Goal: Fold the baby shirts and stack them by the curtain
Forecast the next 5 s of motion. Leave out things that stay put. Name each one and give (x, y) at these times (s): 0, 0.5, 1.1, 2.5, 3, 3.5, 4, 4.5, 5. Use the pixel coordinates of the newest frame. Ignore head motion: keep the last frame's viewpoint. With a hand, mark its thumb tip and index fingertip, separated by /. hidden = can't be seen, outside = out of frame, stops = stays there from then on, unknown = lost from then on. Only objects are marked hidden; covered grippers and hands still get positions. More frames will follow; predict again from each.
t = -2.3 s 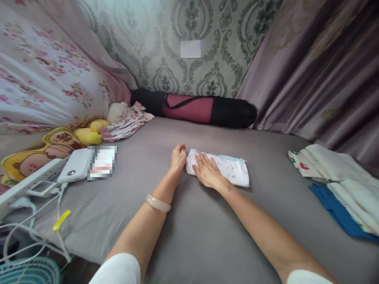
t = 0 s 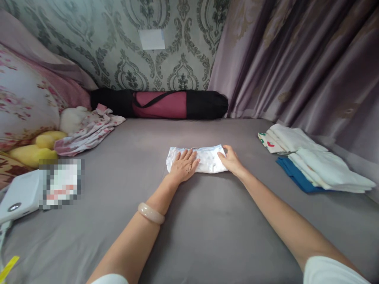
white folded baby shirt: (198, 159) (200, 158) (188, 157) (180, 159) (181, 158) (182, 158) (181, 158) (182, 159) (184, 157)
left hand: (198, 161)/(197, 153) (198, 162)/(197, 154) (198, 163)/(196, 155) (173, 155)/(171, 155) (167, 150)/(167, 153) (161, 148)/(162, 151) (166, 149)/(166, 154) (179, 155)/(170, 160) (181, 150)/(179, 152)
right hand: (219, 153)/(223, 147) (222, 152)/(223, 148) (193, 144)/(194, 138) (178, 153)/(179, 146) (174, 159)/(178, 149) (161, 163)/(166, 152) (168, 154)/(168, 148) (188, 141)/(182, 143) (192, 140)/(187, 146)

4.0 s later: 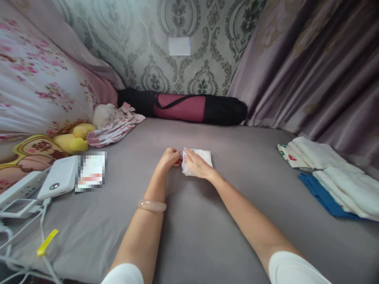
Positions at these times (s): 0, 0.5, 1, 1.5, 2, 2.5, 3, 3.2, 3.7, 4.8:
white folded baby shirt: (197, 162) (199, 163) (201, 161) (200, 162) (198, 162) (199, 160) (199, 154) (200, 151) (205, 159) (205, 160)
left hand: (183, 151)/(183, 156) (196, 158)/(187, 162) (199, 154)/(196, 155) (198, 152)/(193, 158) (196, 155)/(190, 161) (198, 156)/(193, 159) (204, 147)/(200, 150) (209, 145)/(202, 152) (199, 154)/(201, 153) (202, 169)/(204, 159)
right hand: (186, 156)/(185, 150) (207, 145)/(200, 147) (211, 145)/(204, 151) (204, 153)/(200, 150) (196, 162)/(197, 153) (197, 160)/(192, 157) (206, 144)/(197, 147) (215, 136)/(198, 143) (213, 157)/(211, 158) (209, 152)/(204, 149)

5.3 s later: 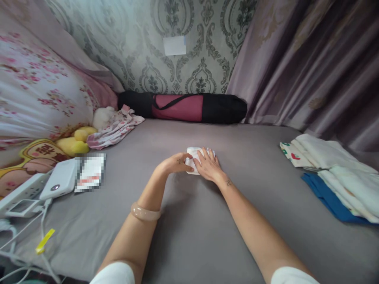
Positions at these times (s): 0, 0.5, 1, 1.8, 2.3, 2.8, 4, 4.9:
white folded baby shirt: (200, 160) (200, 161) (198, 162) (198, 162) (207, 165) (221, 174) (377, 150) (341, 151)
left hand: (193, 171)/(193, 161) (182, 155)/(181, 158) (183, 156)/(184, 159) (199, 155)/(194, 158) (209, 163)/(210, 156) (222, 173)/(219, 160) (210, 161)/(203, 159) (212, 161)/(203, 160)
right hand: (195, 160)/(198, 152) (182, 158)/(184, 151) (194, 152)/(194, 144) (198, 163)/(196, 154) (212, 162)/(217, 145) (230, 175)/(225, 169) outside (350, 152)/(360, 143)

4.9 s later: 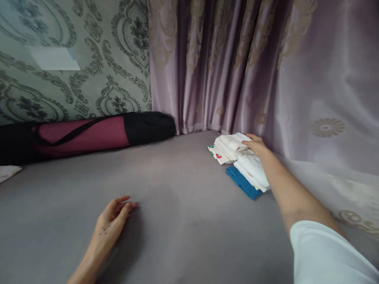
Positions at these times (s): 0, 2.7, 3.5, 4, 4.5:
pink heart-print baby shirt: (8, 173) (8, 173) (8, 173) (8, 173) outside
left hand: (134, 201)/(130, 198) (134, 201)/(130, 197) outside unknown
right hand: (241, 142)/(244, 134) (175, 161)/(175, 157) (140, 190)/(142, 180) stops

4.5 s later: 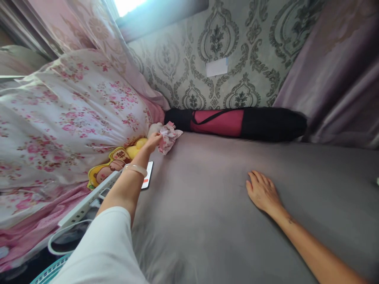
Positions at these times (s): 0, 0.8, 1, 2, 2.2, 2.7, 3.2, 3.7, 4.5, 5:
pink heart-print baby shirt: (168, 138) (195, 157) (201, 161) (215, 168) (216, 169) (230, 183) (234, 197) (233, 198) (252, 164) (265, 112)
left hand: (165, 136)/(163, 138) (211, 156)/(210, 144) (220, 160)/(219, 148) (222, 172)/(225, 164) (227, 185)/(233, 169) (235, 177)/(234, 180) unknown
right hand: (249, 181)/(249, 174) (249, 182)/(247, 175) (240, 187)/(236, 185) (234, 186)/(230, 174) (236, 187)/(231, 175) (259, 198)/(252, 191) (273, 210)/(262, 189) (281, 199)/(282, 201) (345, 137)/(349, 129) outside

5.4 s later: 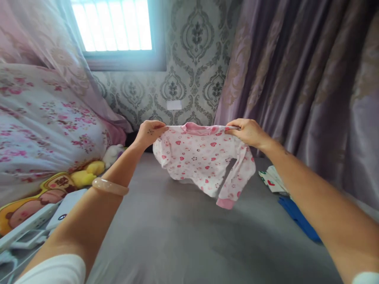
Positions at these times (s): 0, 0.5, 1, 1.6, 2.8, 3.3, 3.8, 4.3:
pink heart-print baby shirt: (197, 157) (195, 155) (200, 153) (204, 155) (207, 159) (206, 160) (204, 159) (202, 194)
left hand: (168, 129)/(166, 130) (167, 124)/(168, 123) (171, 126)/(173, 127) (172, 129)/(174, 130) (175, 129)/(174, 131) (169, 128)/(168, 129) (161, 128)/(161, 127) (158, 136)/(158, 134)
right hand: (223, 130)/(225, 130) (228, 124)/(230, 125) (230, 123)/(230, 128) (229, 128)/(232, 132) (233, 125)/(232, 125) (231, 126)/(234, 127) (243, 132)/(243, 129) (238, 142)/(240, 139)

